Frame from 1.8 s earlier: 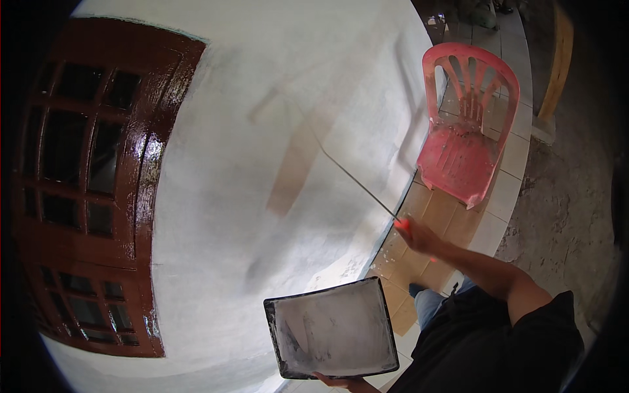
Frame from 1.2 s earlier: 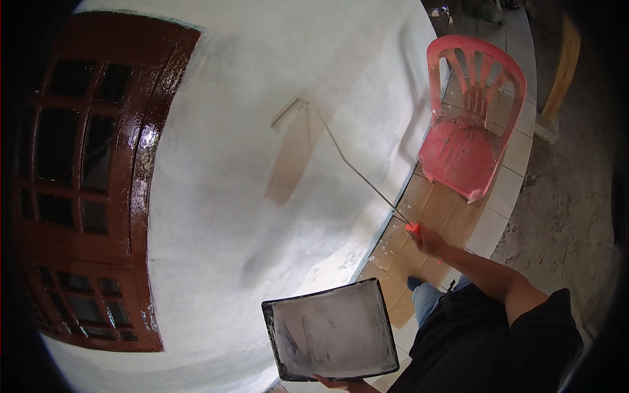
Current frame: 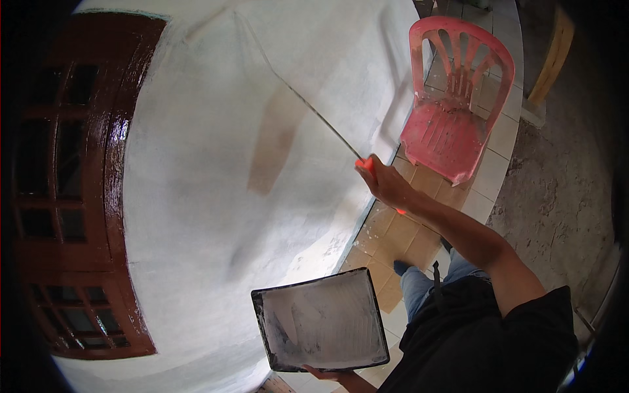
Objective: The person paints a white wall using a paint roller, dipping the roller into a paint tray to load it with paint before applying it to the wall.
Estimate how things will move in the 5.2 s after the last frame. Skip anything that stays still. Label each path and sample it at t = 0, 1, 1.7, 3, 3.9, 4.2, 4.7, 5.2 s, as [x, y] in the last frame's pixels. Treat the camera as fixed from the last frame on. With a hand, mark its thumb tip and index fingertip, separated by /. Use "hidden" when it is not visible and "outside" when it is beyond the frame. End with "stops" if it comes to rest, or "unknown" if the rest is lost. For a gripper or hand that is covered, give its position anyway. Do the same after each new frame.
long paint roller with orange handle: [300, 97] [377, 168] [384, 254] [370, 286] [371, 289] [365, 279] [371, 271] [379, 273]
black paint tray: [319, 322] [330, 310] [330, 303] [321, 310] [320, 311] [321, 307] stops
left hand: [305, 369]/[303, 352] [312, 356]/[314, 337] [332, 342]/[332, 322] [340, 335]/[336, 321] [339, 337]/[333, 321] [338, 336]/[334, 320] [336, 338]/[329, 322] [335, 339]/[329, 321]
right hand: [369, 180]/[377, 178] [449, 227]/[456, 224] [494, 254]/[494, 240] [469, 278]/[474, 262] [468, 278]/[470, 262] [472, 275]/[484, 270] [488, 269]/[503, 287] [497, 273]/[513, 295]

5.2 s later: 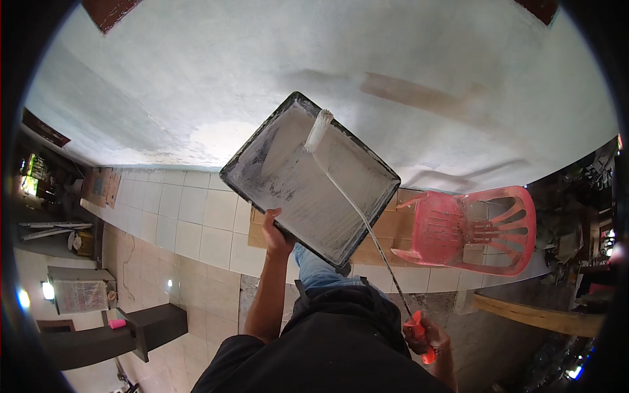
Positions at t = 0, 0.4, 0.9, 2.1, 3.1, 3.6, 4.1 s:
long paint roller with orange handle: [364, 218] [364, 214] [361, 224] [375, 215] [501, 115] [486, 110] [470, 127]
black paint tray: [310, 180] [312, 180] [316, 180] [334, 192] [298, 188] [289, 189] [290, 189]
left hand: [278, 210]/[285, 193] [278, 211]/[285, 193] [278, 211]/[285, 193] [284, 215]/[296, 195] [253, 216]/[259, 197] [246, 214]/[252, 200] [243, 210]/[251, 198]
right hand: [426, 310]/[411, 337] [419, 308]/[407, 326] [409, 317]/[407, 322] [385, 321]/[392, 316] [474, 194]/[471, 196] [463, 190]/[461, 192] [449, 211]/[449, 213]

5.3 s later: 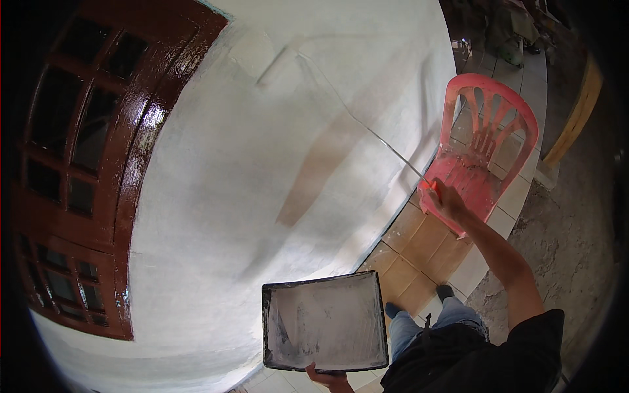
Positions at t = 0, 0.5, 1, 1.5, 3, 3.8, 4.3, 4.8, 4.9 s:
long paint roller with orange handle: [356, 119] [364, 141] [347, 124] [352, 128] [344, 129] [350, 144] [330, 124] stops
right hand: [428, 190]/[432, 185] [430, 209]/[436, 204] [423, 203]/[428, 197] [426, 210]/[431, 204] [420, 204]/[424, 197] [419, 215]/[426, 209] [408, 205]/[416, 197] [407, 204]/[415, 200] [406, 208]/[414, 204]

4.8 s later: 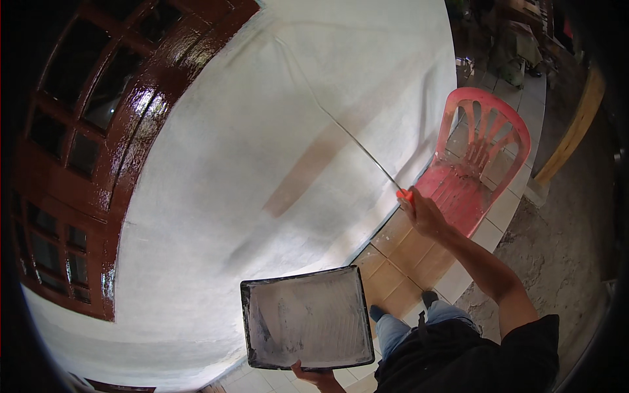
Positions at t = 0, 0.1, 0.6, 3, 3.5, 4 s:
long paint roller with orange handle: [333, 119] [331, 121] [326, 120] [356, 149] [343, 162] [335, 135]
right hand: [401, 202]/[409, 199] [400, 205]/[408, 202] [390, 203]/[399, 200] [396, 230]/[400, 233] [383, 244]/[387, 246] [376, 220]/[382, 220]

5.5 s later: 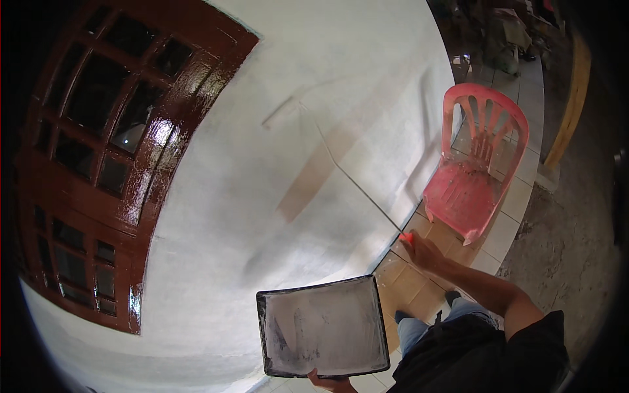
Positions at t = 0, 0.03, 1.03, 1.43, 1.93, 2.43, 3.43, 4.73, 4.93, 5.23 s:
long paint roller with orange handle: [342, 170] [340, 166] [338, 177] [324, 163] [316, 153] [350, 134] [338, 181] [349, 213] [345, 198] [329, 165]
black paint tray: [322, 328] [323, 328] [322, 329] [322, 328] [320, 330] [318, 335] [315, 330] [319, 340] stops
left hand: [313, 371]/[309, 356] [313, 370]/[309, 356] [319, 366]/[311, 365] [315, 367]/[315, 364] [314, 370]/[314, 364] [312, 365]/[312, 358] [312, 370]/[308, 360] [313, 381]/[306, 366] stops
right hand: [400, 240]/[409, 236] [400, 238]/[409, 234] [393, 243]/[402, 240] [386, 236]/[394, 232] [383, 225]/[392, 220] [393, 217]/[397, 222] [382, 257]/[389, 257] [391, 275]/[395, 270] [391, 264]/[398, 262] [378, 244]/[385, 242]

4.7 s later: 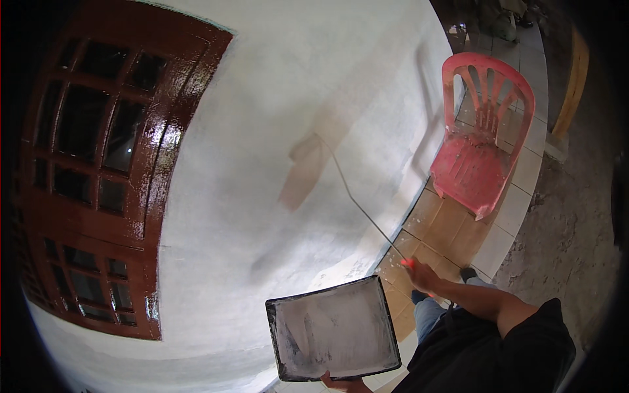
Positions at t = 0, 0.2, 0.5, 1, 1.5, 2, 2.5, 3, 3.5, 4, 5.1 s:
long paint roller with orange handle: [353, 199] [348, 184] [327, 152] [312, 130] [334, 155] [365, 189] [357, 179] [343, 148] [344, 141] [359, 164] [374, 176]
black paint tray: [332, 331] [330, 331] [329, 334] [327, 331] [328, 329] [334, 329] [335, 327] [334, 328] [334, 325] [337, 320] [341, 322]
left hand: [328, 374]/[322, 358] [327, 374]/[321, 359] [326, 376]/[319, 359] [324, 374]/[318, 357] [325, 371]/[319, 355] [332, 372]/[326, 357] [333, 371]/[327, 355] [328, 369]/[320, 352] [327, 368]/[320, 351] [328, 363]/[322, 345] [332, 366]/[324, 350]
right hand: [401, 261]/[405, 255] [401, 249]/[408, 247] [386, 230]/[393, 227] [385, 203]/[393, 201] [402, 222]/[410, 216] [421, 246]/[425, 239] [416, 236]/[421, 231] [400, 227]/[406, 228] [391, 220]/[395, 225] [406, 237]/[410, 241] [420, 242]/[424, 245]

